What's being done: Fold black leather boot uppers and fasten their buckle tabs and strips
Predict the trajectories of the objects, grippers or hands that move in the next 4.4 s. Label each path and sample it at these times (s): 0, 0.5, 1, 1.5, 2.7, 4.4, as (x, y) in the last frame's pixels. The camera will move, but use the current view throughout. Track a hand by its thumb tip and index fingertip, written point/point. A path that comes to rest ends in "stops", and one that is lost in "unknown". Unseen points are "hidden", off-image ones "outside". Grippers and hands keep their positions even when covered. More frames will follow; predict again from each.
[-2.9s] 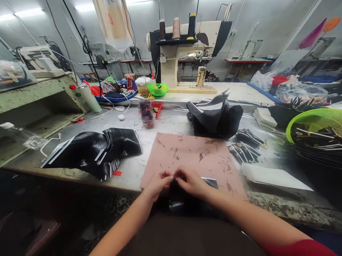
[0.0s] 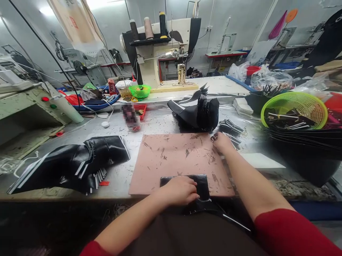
black leather boot upper: (191, 199) (191, 202) (191, 202) (191, 202) (195, 197) (193, 190)
black tab with gold buckle: (215, 138) (192, 173) (192, 178) (192, 176) (193, 178) (190, 175)
left hand: (198, 197)/(197, 199) (195, 171)/(190, 172) (191, 176)/(192, 177) (195, 176)/(191, 177) (186, 175)/(184, 175) (187, 173)/(186, 171)
right hand: (216, 140)/(214, 135) (194, 171)/(193, 172) (191, 171)/(190, 175) (195, 172)/(195, 177) (220, 185)/(219, 190) (249, 162)/(247, 158)

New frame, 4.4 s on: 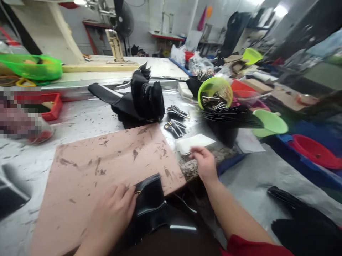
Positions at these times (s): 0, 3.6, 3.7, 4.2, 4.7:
black leather boot upper: (145, 213) (148, 227) (149, 227) stops
black tab with gold buckle: (142, 189) (147, 196) (147, 196) (147, 196) hidden
left hand: (136, 193)/(136, 188) (124, 224)/(131, 209) (124, 225)/(134, 206) (128, 217)/(137, 204) (142, 207)/(147, 202)
right hand: (195, 154)/(193, 150) (146, 179)/(149, 163) (148, 178)/(149, 164) (151, 174)/(149, 164) (155, 181)/(156, 171)

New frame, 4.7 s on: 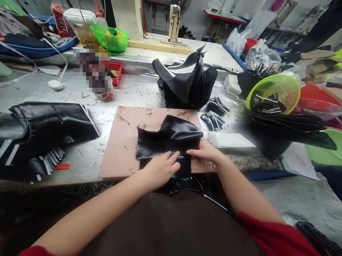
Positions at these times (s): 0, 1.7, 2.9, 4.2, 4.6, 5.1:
black leather boot upper: (175, 182) (168, 179) (166, 138) (166, 134) stops
curved black leather panel: (170, 139) (178, 137) (190, 169) (186, 175) stops
wide white reinforcement strip: hidden hidden (222, 141) (177, 155) (177, 156) (173, 159)
left hand: (171, 168)/(174, 166) (165, 139)/(160, 129) (177, 180)/(185, 162) (162, 153)/(154, 159) (168, 160)/(180, 158) (141, 165)/(158, 163)

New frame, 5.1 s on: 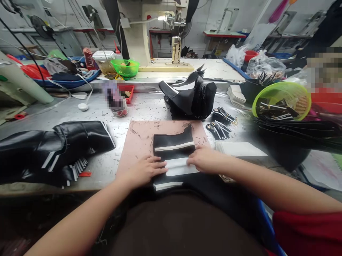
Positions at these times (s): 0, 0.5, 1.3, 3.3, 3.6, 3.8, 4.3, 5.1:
wide white reinforcement strip: (181, 167) (176, 172) (172, 172) hidden hidden hidden hidden hidden
black leather boot upper: (48, 148) (48, 148) (48, 148) (48, 148) (47, 157) (49, 152) (166, 173) (173, 189)
left hand: (151, 173)/(167, 171) (151, 174)/(165, 173) (152, 175)/(165, 173) (126, 161)/(131, 154) (71, 160)/(78, 153) (65, 159)/(67, 163) (176, 197)/(175, 195) (161, 168)/(156, 162)
right hand: (194, 165)/(185, 167) (176, 165)/(168, 168) (170, 169)/(168, 170) (210, 81)/(210, 84) unknown

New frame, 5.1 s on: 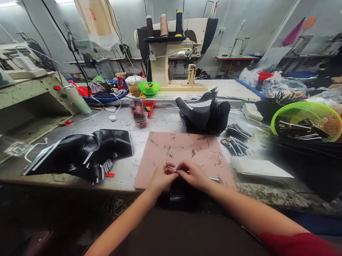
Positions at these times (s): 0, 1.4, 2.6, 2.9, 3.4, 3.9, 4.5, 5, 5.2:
black leather boot upper: (190, 196) (193, 194) (202, 193) (203, 193) (197, 200) stops
black tab with gold buckle: hidden hidden (230, 140) (233, 136) (196, 174) stops
left hand: (179, 173)/(174, 168) (171, 173)/(170, 173) (194, 191)/(194, 191) (193, 187)/(194, 185) (199, 171)/(196, 172) (193, 172)/(199, 174) (195, 175)/(200, 175) (197, 174)/(199, 175) (194, 174)/(199, 176)
right hand: (179, 171)/(177, 172) (219, 174)/(222, 180) (229, 141)/(231, 140) (231, 138)/(230, 138) (199, 170)/(197, 171) (196, 169)/(195, 172) stops

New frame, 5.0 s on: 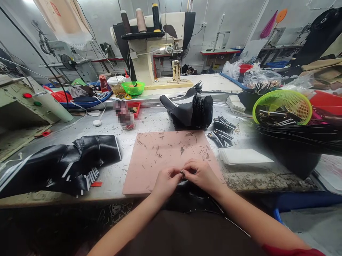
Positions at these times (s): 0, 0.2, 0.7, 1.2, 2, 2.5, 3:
black tab with gold buckle: (182, 174) (182, 175) (183, 173) (189, 175) (196, 172) (194, 174) (192, 176)
right hand: (184, 170)/(182, 174) (183, 171)/(180, 175) (185, 170)/(184, 174) (226, 179)/(233, 190) (214, 181)/(211, 181) (206, 179)/(198, 171) (204, 180)/(196, 171)

